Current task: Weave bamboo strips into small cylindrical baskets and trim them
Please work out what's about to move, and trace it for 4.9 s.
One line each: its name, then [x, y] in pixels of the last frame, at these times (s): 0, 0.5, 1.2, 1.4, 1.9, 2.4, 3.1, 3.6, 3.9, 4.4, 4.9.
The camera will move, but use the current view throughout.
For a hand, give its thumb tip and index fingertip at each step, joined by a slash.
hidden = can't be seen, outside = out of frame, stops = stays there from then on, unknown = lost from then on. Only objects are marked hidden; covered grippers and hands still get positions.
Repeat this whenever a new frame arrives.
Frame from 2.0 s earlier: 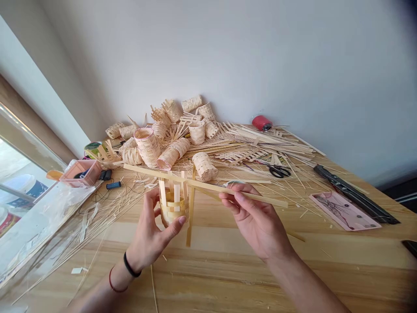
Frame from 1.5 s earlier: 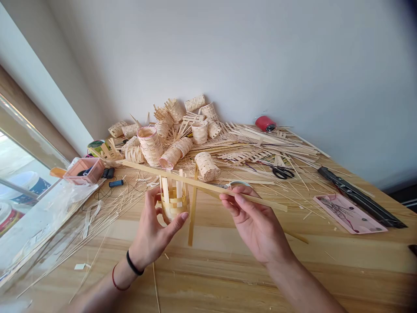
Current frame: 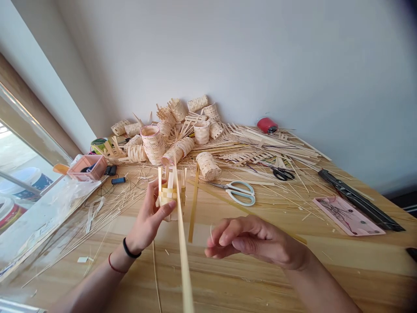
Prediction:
partly woven bamboo basket: [171, 195] [185, 207] [188, 212] [188, 211] [186, 208] [185, 206] [189, 210] [191, 211] [186, 208] [187, 224] [188, 227]
long flat bamboo strip: [184, 252] [214, 251] [217, 206] [212, 210] [215, 205] [215, 204] [215, 205] [210, 210] [211, 204] [214, 201] [217, 206]
left hand: [174, 198]/[169, 185] [193, 219]/[181, 195] [195, 226]/[191, 199] [193, 224]/[185, 194] [191, 221]/[177, 189] [190, 218]/[179, 192] [191, 225]/[188, 196] [188, 221]/[192, 197] [178, 208]/[182, 191] [185, 220]/[184, 199] [185, 227]/[186, 203]
right hand: [235, 239]/[222, 243] [195, 221]/[195, 224] [219, 208]/[214, 209] [216, 211]/[211, 212] [219, 208]/[215, 210] [218, 208]/[215, 210] [220, 210]/[216, 210] [216, 213]/[208, 214] [222, 206]/[212, 203] [229, 200]/[218, 202] [231, 202]/[220, 205]

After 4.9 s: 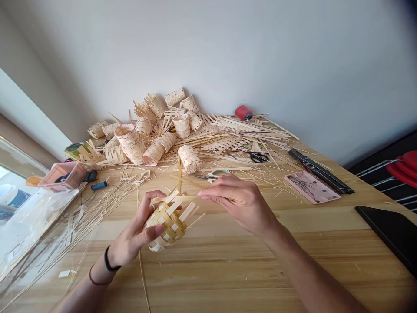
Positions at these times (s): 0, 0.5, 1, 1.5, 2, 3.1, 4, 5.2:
partly woven bamboo basket: [167, 223] [168, 206] [166, 211] [168, 212] [162, 209] [160, 229] [165, 214] [170, 209]
long flat bamboo strip: [193, 198] [191, 200] [188, 205] [183, 206] [185, 197] [185, 208] [190, 201] [184, 206]
left hand: [164, 223]/[166, 200] [164, 213]/[163, 190] [165, 215]/[159, 196] [164, 213]/[166, 193] [153, 204]/[153, 188] [152, 209]/[165, 196] [150, 201]/[159, 186] [177, 231]/[167, 195]
right hand: [206, 192]/[196, 197] [196, 199]/[192, 203] [189, 206]/[186, 207] [187, 209]/[183, 208] [194, 200]/[186, 198] [202, 198]/[191, 206] [197, 198]/[199, 200] [188, 208]/[185, 210]

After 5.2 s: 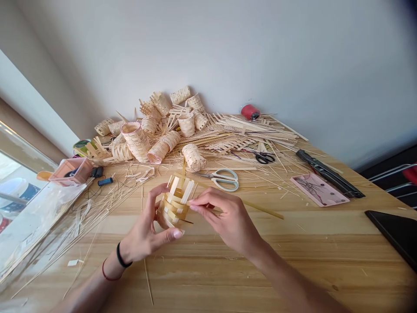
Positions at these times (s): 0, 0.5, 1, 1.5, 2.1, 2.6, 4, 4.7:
partly woven bamboo basket: [174, 206] [164, 199] [165, 205] [170, 222] [165, 208] [170, 204] [179, 221] [178, 228]
long flat bamboo strip: [188, 203] [184, 200] [186, 198] [193, 203] [191, 205] [194, 204] [197, 206] [199, 213]
left hand: [181, 227]/[171, 192] [159, 195]/[155, 184] [158, 197]/[160, 185] [163, 206]/[172, 197] [154, 195]/[163, 186] [149, 195]/[168, 185] [175, 248]/[181, 199] [168, 255]/[181, 200]
right hand: [192, 205]/[189, 207] [197, 203]/[187, 195] [206, 192]/[197, 195] [214, 188]/[201, 196] [203, 198]/[191, 201] [201, 199]/[191, 201] [201, 199]/[203, 199] [208, 198]/[202, 203]

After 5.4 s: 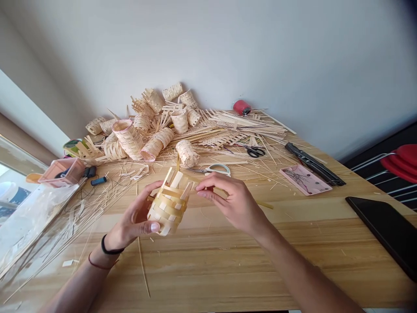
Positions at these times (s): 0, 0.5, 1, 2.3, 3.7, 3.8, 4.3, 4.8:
long flat bamboo strip: [188, 193] [188, 195] [188, 197] [184, 202] hidden hidden hidden hidden
left hand: [157, 226]/[165, 183] [150, 215]/[169, 190] [151, 210]/[173, 191] [168, 219]/[178, 193] [162, 218]/[172, 188] [161, 220]/[173, 189] [161, 224]/[175, 193] [165, 221]/[173, 189]
right hand: [197, 189]/[196, 194] [197, 193]/[193, 197] [199, 191]/[192, 199] [194, 198]/[186, 203] [190, 207]/[187, 192] [188, 210]/[186, 195] [187, 214]/[185, 216] [197, 198]/[188, 204]

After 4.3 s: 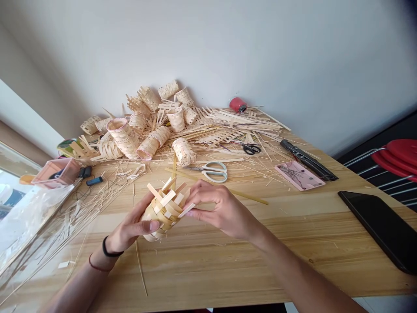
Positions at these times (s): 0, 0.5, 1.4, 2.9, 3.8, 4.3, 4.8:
partly woven bamboo basket: [164, 211] [164, 209] [166, 209] [161, 204] [168, 199] stops
left hand: [157, 222]/[171, 191] [161, 220]/[169, 188] [173, 223]/[169, 188] [173, 213]/[157, 187] [170, 214]/[155, 179] [166, 209]/[171, 185] [166, 209]/[164, 186]
right hand: [183, 212]/[181, 214] [193, 196]/[184, 202] [184, 199]/[182, 205] [182, 208]/[167, 197] [174, 218]/[173, 186] [183, 212]/[173, 186] [180, 212]/[170, 185]

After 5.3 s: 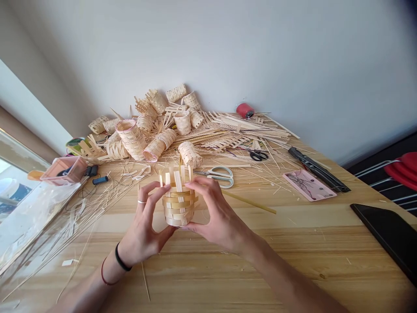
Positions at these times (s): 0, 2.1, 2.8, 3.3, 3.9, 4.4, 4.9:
partly woven bamboo basket: [179, 203] [169, 204] [169, 210] [169, 207] [171, 196] [174, 195] [178, 195]
left hand: [175, 218]/[170, 186] [181, 219]/[168, 181] [182, 223]/[171, 184] [187, 228]/[177, 184] [180, 222]/[170, 175] [174, 231]/[169, 177] [175, 215]/[173, 180]
right hand: [181, 224]/[183, 185] [162, 229]/[166, 179] [165, 233]/[162, 184] [165, 231]/[165, 180] [167, 214]/[174, 179] [173, 212]/[175, 177] [181, 214]/[175, 174]

